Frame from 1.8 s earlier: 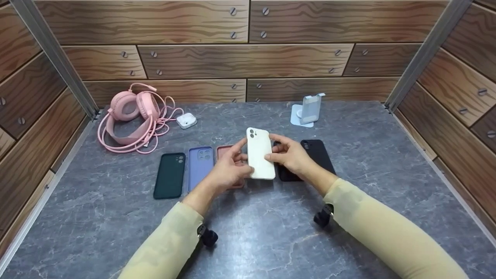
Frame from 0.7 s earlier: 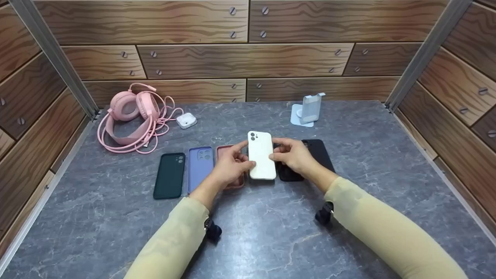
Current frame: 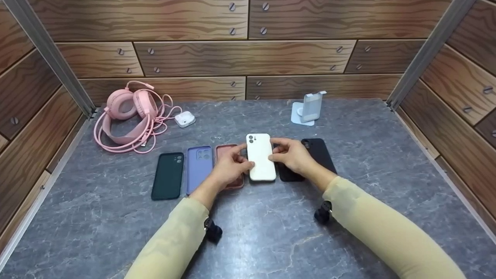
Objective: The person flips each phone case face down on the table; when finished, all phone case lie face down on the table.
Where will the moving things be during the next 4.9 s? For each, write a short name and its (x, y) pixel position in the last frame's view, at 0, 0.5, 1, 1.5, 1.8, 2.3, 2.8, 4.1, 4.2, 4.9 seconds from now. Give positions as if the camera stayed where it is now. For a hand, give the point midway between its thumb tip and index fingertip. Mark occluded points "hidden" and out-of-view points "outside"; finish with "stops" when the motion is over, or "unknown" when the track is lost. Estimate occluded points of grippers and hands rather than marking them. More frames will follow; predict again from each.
left hand: (258, 157) (257, 157) (258, 157) (258, 159) (258, 159) (259, 162) (258, 161) (227, 161) stops
right hand: (276, 152) (277, 152) (277, 152) (277, 152) (277, 153) (277, 154) (277, 155) (250, 160) (248, 162) (247, 167)

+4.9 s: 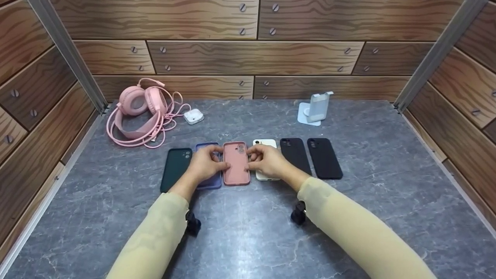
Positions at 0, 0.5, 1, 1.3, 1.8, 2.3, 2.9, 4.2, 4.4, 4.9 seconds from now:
left hand: (235, 161) (234, 161) (234, 161) (233, 161) (233, 160) (233, 157) (235, 154) (238, 151) (242, 150) (248, 152)
right hand: (253, 164) (253, 164) (252, 163) (252, 163) (253, 164) (252, 164) (252, 165) (248, 155) (249, 153) (251, 147)

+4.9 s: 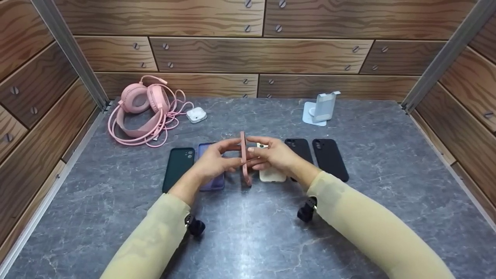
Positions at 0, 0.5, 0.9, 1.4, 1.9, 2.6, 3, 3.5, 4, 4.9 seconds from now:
left hand: (252, 153) (254, 156) (256, 158) (257, 157) (255, 155) (248, 153) (244, 153) (243, 155) stops

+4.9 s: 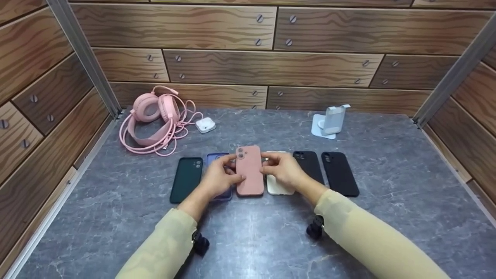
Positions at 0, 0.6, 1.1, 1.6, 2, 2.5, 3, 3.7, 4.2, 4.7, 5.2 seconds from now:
left hand: (249, 169) (250, 170) (250, 170) (249, 170) (249, 171) (249, 170) (234, 162) (217, 168) (218, 172) stops
right hand: (267, 165) (267, 167) (267, 169) (266, 170) (266, 171) (266, 172) (263, 166) (240, 170) (238, 173) stops

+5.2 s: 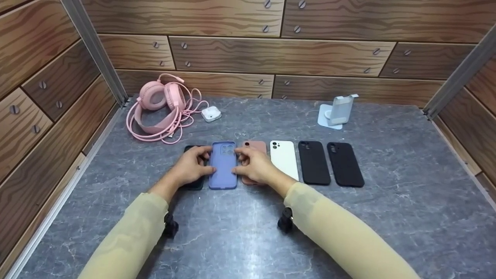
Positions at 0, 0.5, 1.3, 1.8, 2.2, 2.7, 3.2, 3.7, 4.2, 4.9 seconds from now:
left hand: (223, 162) (221, 161) (220, 160) (221, 157) (224, 155) (229, 154) (230, 155) (230, 155) (232, 154) (237, 154)
right hand: (241, 163) (241, 164) (241, 164) (240, 165) (241, 166) (241, 166) (240, 166) (240, 166) (240, 158) (242, 147)

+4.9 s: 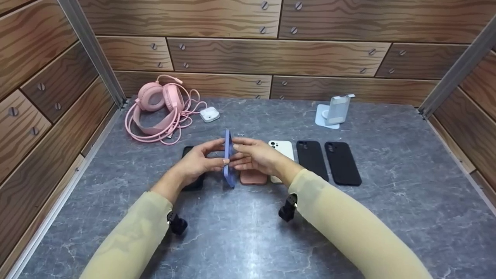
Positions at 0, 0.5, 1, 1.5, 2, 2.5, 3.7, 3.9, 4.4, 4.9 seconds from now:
left hand: (236, 154) (240, 155) (242, 156) (242, 156) (244, 157) (245, 155) (226, 150) (225, 151) stops

